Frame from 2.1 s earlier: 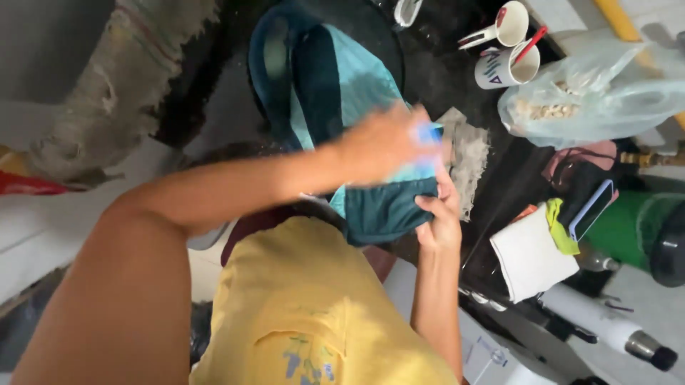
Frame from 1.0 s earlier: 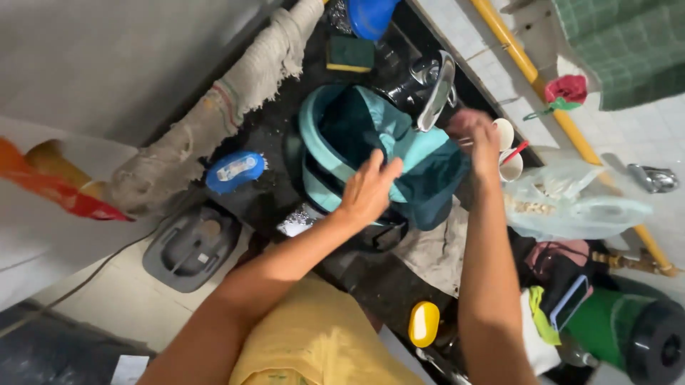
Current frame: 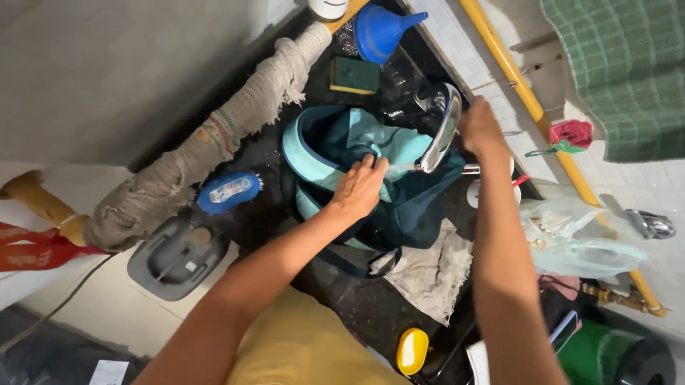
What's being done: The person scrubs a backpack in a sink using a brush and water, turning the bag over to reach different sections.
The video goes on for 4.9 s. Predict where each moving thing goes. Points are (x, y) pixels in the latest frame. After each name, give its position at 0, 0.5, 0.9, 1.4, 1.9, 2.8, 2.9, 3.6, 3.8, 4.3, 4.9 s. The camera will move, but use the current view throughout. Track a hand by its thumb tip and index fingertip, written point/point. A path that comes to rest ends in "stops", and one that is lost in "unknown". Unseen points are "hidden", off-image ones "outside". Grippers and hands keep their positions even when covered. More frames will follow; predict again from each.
teal and navy backpack: (372, 176) (353, 188) (368, 188) (373, 192) (358, 194) (359, 196) (359, 201) (348, 187) (356, 192) (383, 212) (381, 218)
left hand: (374, 184)/(380, 172) (345, 197)/(348, 189) (369, 215)/(387, 193) (409, 170)/(407, 166) (381, 189)/(396, 167) (419, 167)/(397, 173) (412, 173)/(393, 181) (392, 210)/(391, 199) (410, 190)/(408, 185) (406, 170)/(401, 160) (419, 165)/(414, 162)
right hand: (459, 119)/(477, 101) (362, 161)/(377, 160) (425, 153)/(426, 154) (439, 163)/(437, 163) (419, 142)/(419, 141) (419, 176)/(425, 166) (414, 171)/(420, 164) (400, 160)/(400, 151) (428, 178)/(427, 175) (461, 199)/(455, 199) (459, 240)/(471, 231)

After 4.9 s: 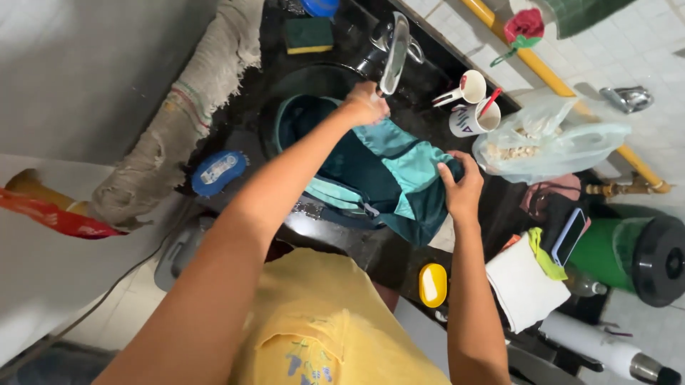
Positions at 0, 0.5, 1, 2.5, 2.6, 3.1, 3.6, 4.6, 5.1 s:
teal and navy backpack: (366, 166) (363, 170) (349, 172) (354, 150) (359, 154) (350, 160) (362, 163) (373, 151) (369, 160)
small gray frayed rag: (442, 235) (442, 235) (442, 235) (442, 235) (442, 235) (442, 235) (466, 204) (378, 229) (443, 209)
left hand: (390, 107)/(385, 106) (384, 125)/(356, 132) (330, 116)/(317, 114) (320, 104)/(334, 99) (328, 104)/(337, 110) (371, 149)/(357, 134) (352, 162)/(353, 142) (338, 133)/(363, 115) (326, 154)/(336, 147)
right hand: (440, 161)/(450, 151) (352, 187)/(343, 177) (359, 174)/(355, 167) (409, 123)/(405, 119) (419, 129)/(414, 123) (368, 143)/(363, 132) (435, 194)/(449, 178) (348, 247)/(347, 221) (408, 202)/(428, 177)

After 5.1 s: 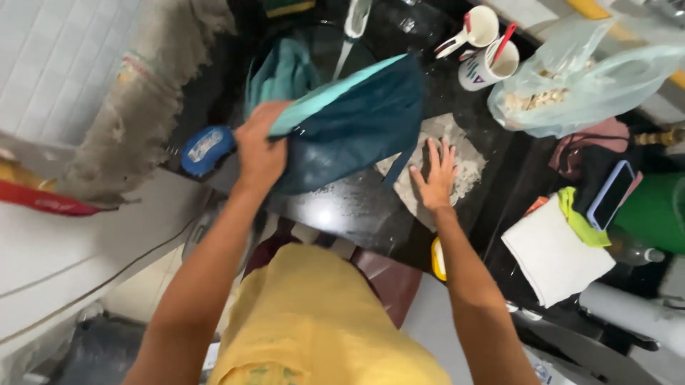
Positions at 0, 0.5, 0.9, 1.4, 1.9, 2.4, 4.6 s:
teal and navy backpack: (337, 118) (325, 130) (324, 122) (313, 133) (298, 131) (296, 143) (365, 143)
small gray frayed rag: (433, 169) (443, 102) (417, 59) (425, 102) (390, 121) (412, 141) (437, 194)
chrome faucet spout: (359, 17) (359, 17) (359, 17) (359, 17) outside (234, 9) (234, 9)
black mug with white interior: (474, 30) (474, 30) (468, 25) (459, 28) stops
left hand: (288, 115)/(297, 106) (271, 137)/(274, 127) (273, 144)/(277, 135) (269, 158)/(284, 153) (263, 161)/(281, 156) (260, 174)/(274, 169) (414, 65)/(417, 57)
right hand: (409, 168)/(430, 139) (407, 101)/(426, 72) (387, 67)/(396, 32) (406, 107)/(422, 78) (390, 35)/outside (406, 167)/(418, 127) (439, 118)/(448, 92)

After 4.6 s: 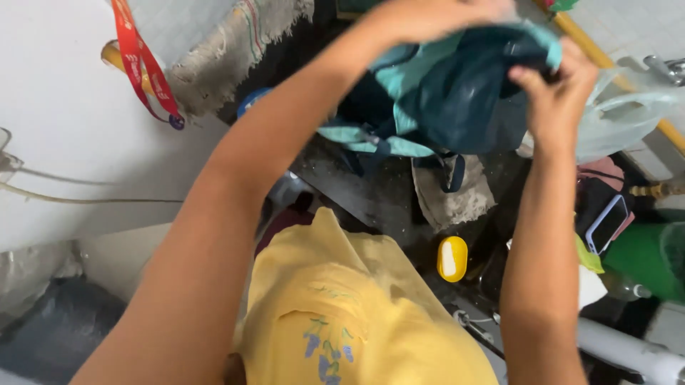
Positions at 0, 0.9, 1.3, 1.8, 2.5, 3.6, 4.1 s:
teal and navy backpack: (439, 91) (415, 119) (406, 143) (413, 147) (401, 136) (418, 116) (439, 62)
left hand: (509, 13)/(499, 25) (334, 93)/(339, 104) (324, 154)/(327, 146) (353, 101)/(339, 97) (335, 80)/(333, 81) (365, 33)/(364, 38) outside
right hand: (513, 68)/(518, 57) (487, 191)/(490, 184) (490, 212)/(464, 201) (446, 178)/(469, 153) (444, 150)/(443, 152) (451, 160)/(451, 169) (544, 104)/(543, 132)

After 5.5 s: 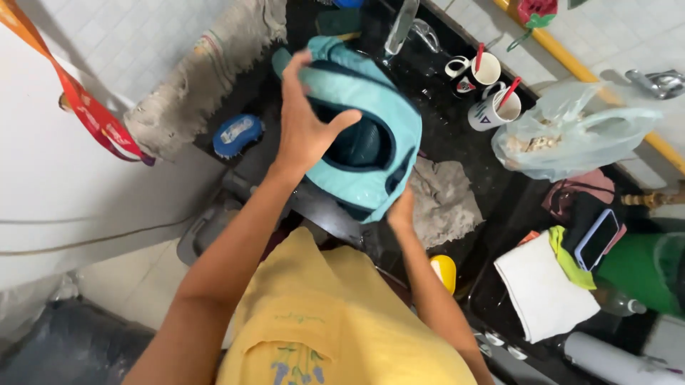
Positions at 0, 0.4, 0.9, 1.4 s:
teal and navy backpack: (353, 128) (362, 124) (368, 121) (379, 117)
left hand: (365, 114)/(306, 54) (389, 138)/(367, 93) (387, 133)/(376, 110) (308, 130)/(313, 125)
right hand: (400, 174)/(402, 172) (412, 189)/(415, 189) (395, 134)/(402, 114) (491, 200)/(487, 198)

